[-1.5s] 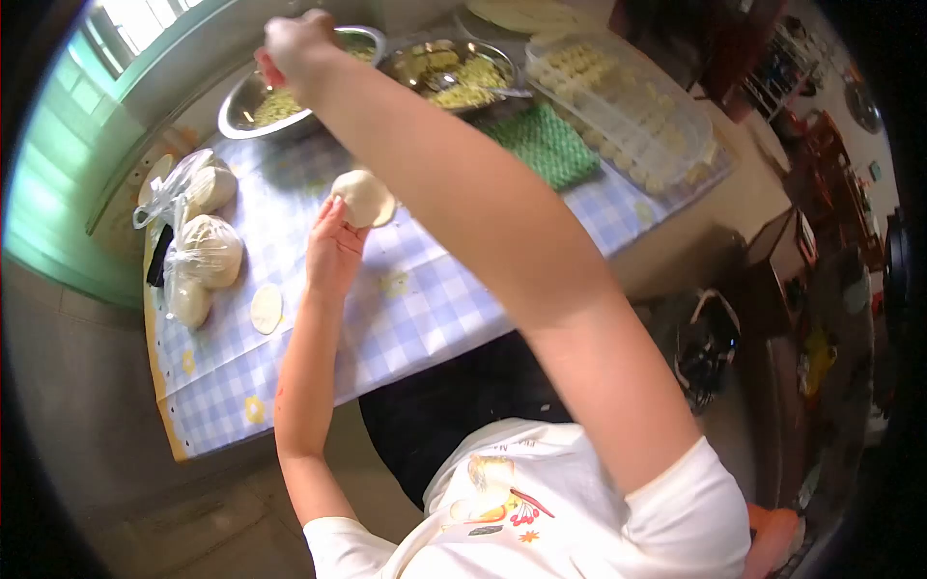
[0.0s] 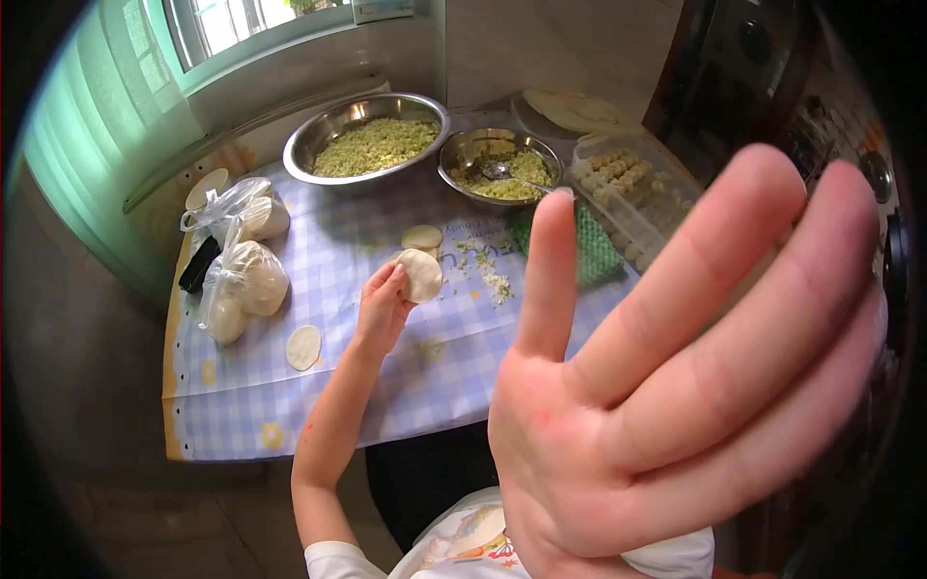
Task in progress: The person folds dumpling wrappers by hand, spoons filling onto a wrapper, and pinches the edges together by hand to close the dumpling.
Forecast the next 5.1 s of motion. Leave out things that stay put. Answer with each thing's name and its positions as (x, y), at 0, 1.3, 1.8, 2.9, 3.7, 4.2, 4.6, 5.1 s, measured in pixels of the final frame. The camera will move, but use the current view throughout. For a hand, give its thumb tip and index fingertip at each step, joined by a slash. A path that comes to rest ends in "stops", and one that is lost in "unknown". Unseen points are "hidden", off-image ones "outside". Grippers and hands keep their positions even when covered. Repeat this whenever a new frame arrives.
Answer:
left hand: (400, 265)/(415, 257) (391, 258)/(404, 251) (407, 269)/(411, 264) (417, 275)/(421, 270) (423, 277)/(428, 269) (413, 273)/(417, 267) (408, 267)/(414, 265) (415, 273)/(416, 273)
right hand: (729, 576)/(842, 388) (419, 261)/(417, 258) (422, 265)/(425, 266) (435, 257)/(436, 256) (438, 252)/(437, 252) (427, 267)/(427, 266) (434, 254)/(434, 256) (431, 262)/(431, 265)

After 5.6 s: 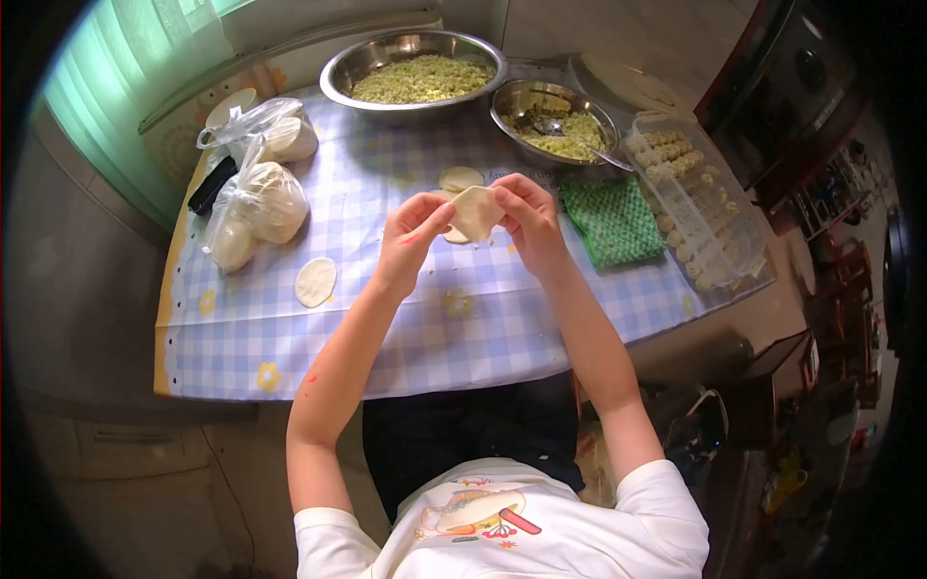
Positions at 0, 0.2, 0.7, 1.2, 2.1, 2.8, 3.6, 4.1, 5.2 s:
round white dumpling wrapper: (475, 213) (463, 227) (468, 222) (474, 211) (471, 226) (465, 236) (476, 215) (477, 212) (464, 203)
left hand: (448, 206)/(454, 207) (448, 207)/(452, 212) (462, 219)/(461, 221) (460, 211)/(462, 211) (461, 216)/(460, 216) (462, 216)/(461, 220) (462, 214)/(466, 215) (465, 215)/(467, 209) (451, 205)/(455, 197)
right hand: (498, 190)/(491, 196) (473, 212)/(472, 212) (475, 209)/(469, 207) (483, 201)/(482, 200) (478, 208)/(477, 208) (469, 218)/(473, 219) (491, 194)/(490, 200) (487, 204)/(485, 204) (466, 222)/(469, 198)

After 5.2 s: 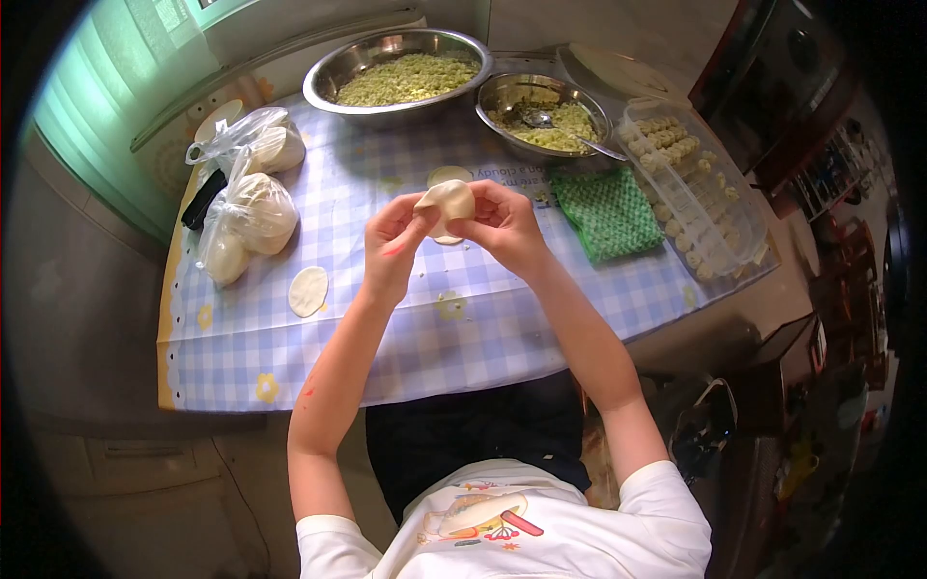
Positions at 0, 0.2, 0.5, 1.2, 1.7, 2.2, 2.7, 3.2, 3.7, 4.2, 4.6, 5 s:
round white dumpling wrapper: (448, 206) (450, 216) (456, 220) (456, 226) (460, 222) (451, 219) (436, 217) (423, 214) (418, 211) (413, 209) (442, 221) (452, 232)
left hand: (433, 208)/(438, 199) (439, 214)/(444, 204) (447, 222)/(450, 212) (445, 218)/(446, 215) (446, 218)/(452, 213) (440, 211)/(445, 205) (406, 208)/(410, 196) (409, 202)/(418, 194) (403, 202)/(411, 194) (398, 203)/(406, 198) (424, 208)/(433, 206) (443, 222)/(440, 219)
right hand: (450, 225)/(453, 199) (461, 212)/(460, 202) (464, 213)/(463, 209) (461, 213)/(461, 213) (466, 209)/(467, 208) (470, 195)/(468, 199) (327, 90)/(355, 83) (241, 277)/(254, 238) (230, 283)/(240, 252) (367, 68)/(386, 66) (461, 206)/(454, 210) (462, 229)/(462, 230)

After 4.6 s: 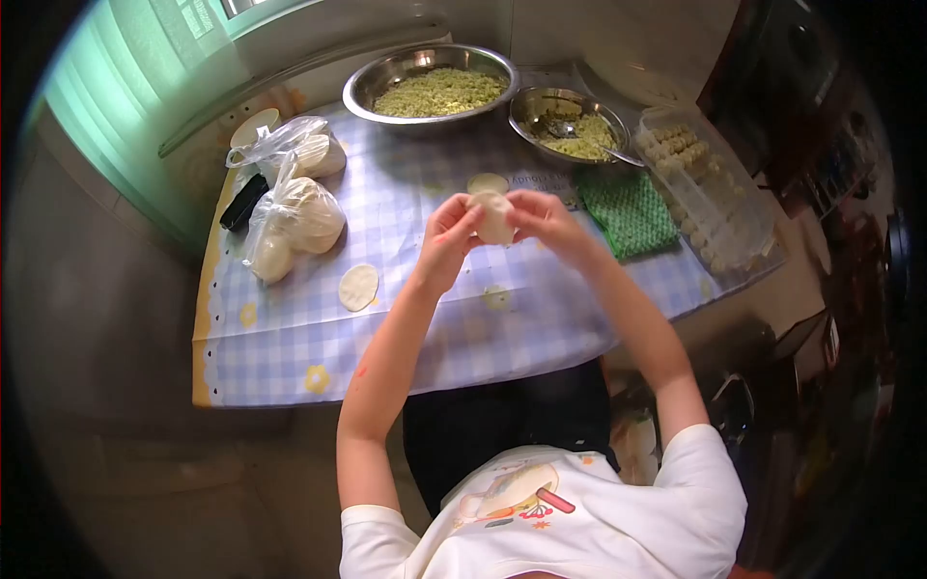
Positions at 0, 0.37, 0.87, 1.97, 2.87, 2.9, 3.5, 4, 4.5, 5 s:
round white dumpling wrapper: (492, 219) (499, 229) (506, 234) (507, 243) (510, 247) (511, 246) (511, 247) (508, 239) (505, 237) (507, 230)
left hand: (477, 207)/(484, 206) (491, 221)/(487, 218) (502, 227)/(499, 226) (511, 233)/(511, 233) (514, 234)/(513, 237) (514, 234)/(513, 237) (513, 236)/(512, 237) (506, 228)/(508, 230) (505, 225)/(507, 222) (501, 226)/(508, 217)
right hand: (510, 205)/(502, 210) (509, 226)/(508, 227) (511, 228)/(509, 227) unknown

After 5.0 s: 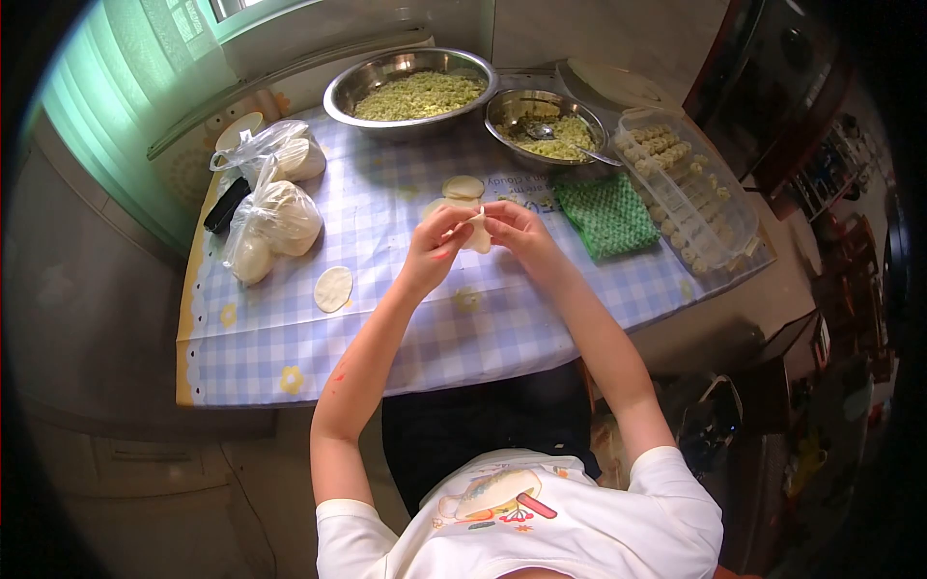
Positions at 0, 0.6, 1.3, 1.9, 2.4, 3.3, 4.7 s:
round white dumpling wrapper: (477, 232) (481, 240) (473, 237) (480, 251) (483, 242) (473, 241) (469, 234)
left hand: (470, 227)/(478, 218) (474, 230)/(474, 225) (475, 232)/(476, 223) (479, 239)/(477, 230) (474, 233)/(475, 229) (464, 230)/(467, 235) (474, 234)/(470, 217)
right hand: (489, 220)/(479, 214) (486, 230)/(488, 225) (482, 239)/(485, 240) (484, 247)/(493, 244) (490, 235)/(494, 236) (485, 233)/(482, 237) (487, 235)/(492, 206)

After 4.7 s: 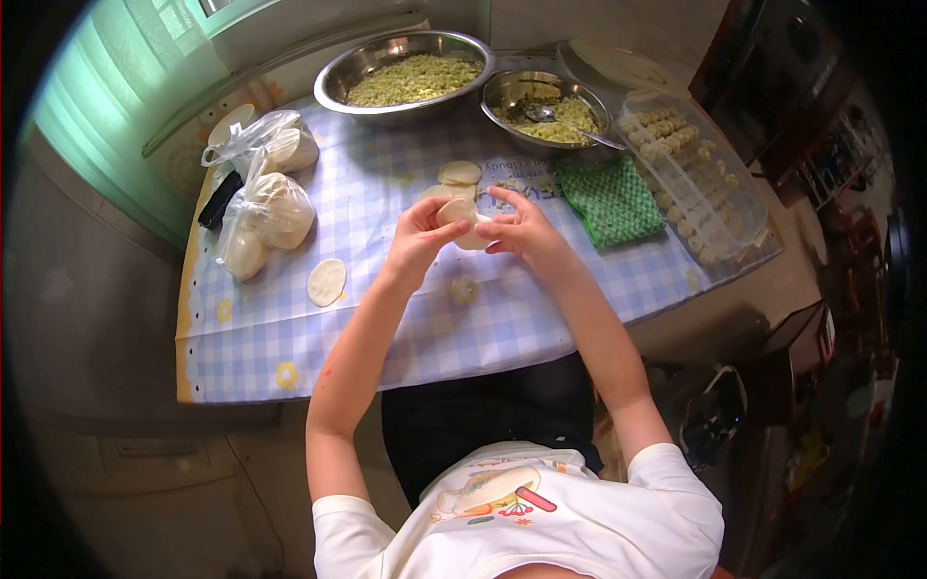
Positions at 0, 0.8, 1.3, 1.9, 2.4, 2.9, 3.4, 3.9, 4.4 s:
round white dumpling wrapper: (463, 223) (468, 218) (483, 212) (479, 222) (480, 230) (483, 233) (472, 224) (478, 213) (483, 211)
left hand: (468, 224)/(465, 205) (464, 213)/(466, 209) (472, 219)/(474, 216) (471, 218)/(473, 211) (474, 221)/(475, 218) (481, 228)/(480, 224) (467, 216)/(468, 213) (467, 219)/(471, 214) (478, 227)/(476, 207)
right hand: (482, 225)/(488, 193) (486, 214)/(487, 208) (493, 210)/(495, 209) (484, 222)/(484, 221) (485, 220)/(487, 221) (488, 221)/(489, 224) (485, 222)/(487, 226) (488, 220)/(486, 216) (489, 218)/(487, 206)

